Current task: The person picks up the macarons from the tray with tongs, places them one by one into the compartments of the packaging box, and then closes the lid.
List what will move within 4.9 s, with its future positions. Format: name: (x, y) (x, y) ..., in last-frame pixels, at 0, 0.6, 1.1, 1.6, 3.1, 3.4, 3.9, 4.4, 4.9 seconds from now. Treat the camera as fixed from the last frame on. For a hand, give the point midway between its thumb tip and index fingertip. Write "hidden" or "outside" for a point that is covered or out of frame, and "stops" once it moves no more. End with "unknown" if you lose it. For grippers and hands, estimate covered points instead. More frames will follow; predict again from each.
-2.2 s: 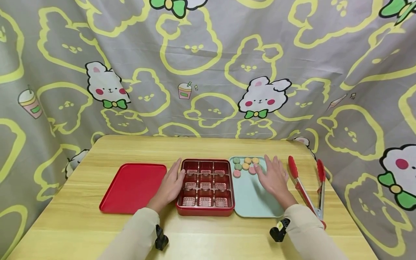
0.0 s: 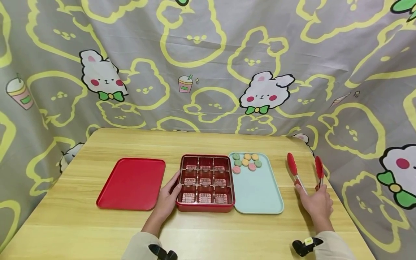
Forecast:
red-tipped metal tongs: (310, 185) (308, 186) (303, 186) (297, 184) (282, 180) (281, 180) (280, 179) (268, 174) (252, 173)
green macaron: (258, 163) (258, 163) (258, 163) (258, 163) (258, 163) (258, 163) (257, 162) (244, 157) (227, 158)
right hand: (314, 186) (312, 189) (305, 192) (302, 186) (283, 182) (281, 184) (282, 181) (273, 177) (258, 177)

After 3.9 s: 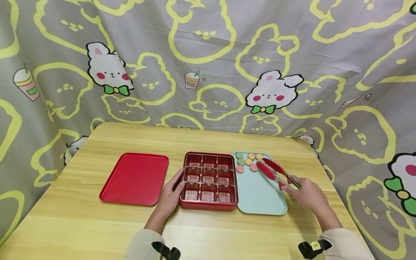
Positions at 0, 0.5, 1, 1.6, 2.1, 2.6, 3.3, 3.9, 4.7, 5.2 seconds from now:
red-tipped metal tongs: (285, 181) (274, 176) (258, 174) (252, 176) (254, 175) (261, 171) (268, 171) (268, 172) (264, 168) (263, 165)
green macaron: (261, 162) (249, 157) (232, 157) (224, 164) stops
right hand: (287, 183) (278, 178) (263, 178) (258, 179) (261, 178) (268, 176) (273, 176) (273, 176) (271, 173) (269, 170)

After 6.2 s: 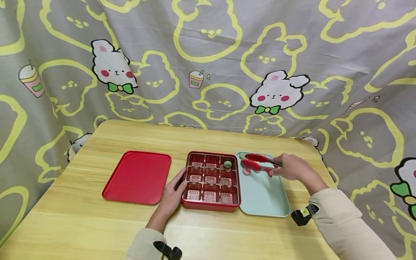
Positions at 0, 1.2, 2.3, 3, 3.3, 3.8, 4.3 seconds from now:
red-tipped metal tongs: (266, 165) (249, 159) (241, 166) (256, 163) (262, 161) (268, 163) (264, 163)
green macaron: (244, 160) (225, 152) (207, 164) stops
right hand: (273, 169) (257, 163) (249, 173) (263, 166) (270, 165) (275, 167) (271, 166)

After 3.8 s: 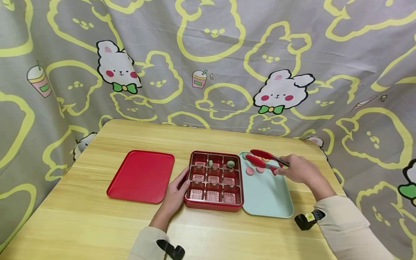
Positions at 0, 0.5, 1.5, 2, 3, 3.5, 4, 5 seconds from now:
red-tipped metal tongs: (271, 163) (267, 163) (268, 162) (264, 158) (237, 165) (229, 170) (230, 170) (244, 169)
green macaron: (245, 155) (245, 155) (246, 152) (240, 147) (211, 155) (203, 160) (201, 164) (201, 164)
right hand: (279, 167) (274, 166) (274, 165) (271, 162) (243, 168) (235, 172) (235, 173) (251, 172)

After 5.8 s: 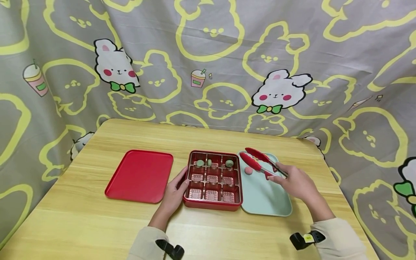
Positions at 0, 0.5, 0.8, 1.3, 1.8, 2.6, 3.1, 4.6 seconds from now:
red-tipped metal tongs: (268, 167) (279, 168) (283, 170) (284, 171) (283, 171) (282, 177) (275, 181) (258, 191)
yellow macaron: (264, 156) (264, 156) (264, 156) (264, 156) (264, 156) (260, 159) (251, 163) (228, 181)
right hand: (273, 172) (284, 172) (287, 174) (288, 176) (288, 175) (287, 180) (282, 186) (266, 194)

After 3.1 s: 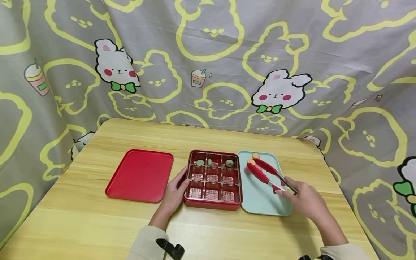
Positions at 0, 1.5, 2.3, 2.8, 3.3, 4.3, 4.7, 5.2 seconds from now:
red-tipped metal tongs: (275, 181) (258, 190) (279, 176) (284, 174) (282, 172) (275, 171) stops
yellow macaron: (251, 162) (228, 181) stops
right hand: (282, 185) (265, 194) (286, 182) (290, 179) (287, 177) (281, 175) stops

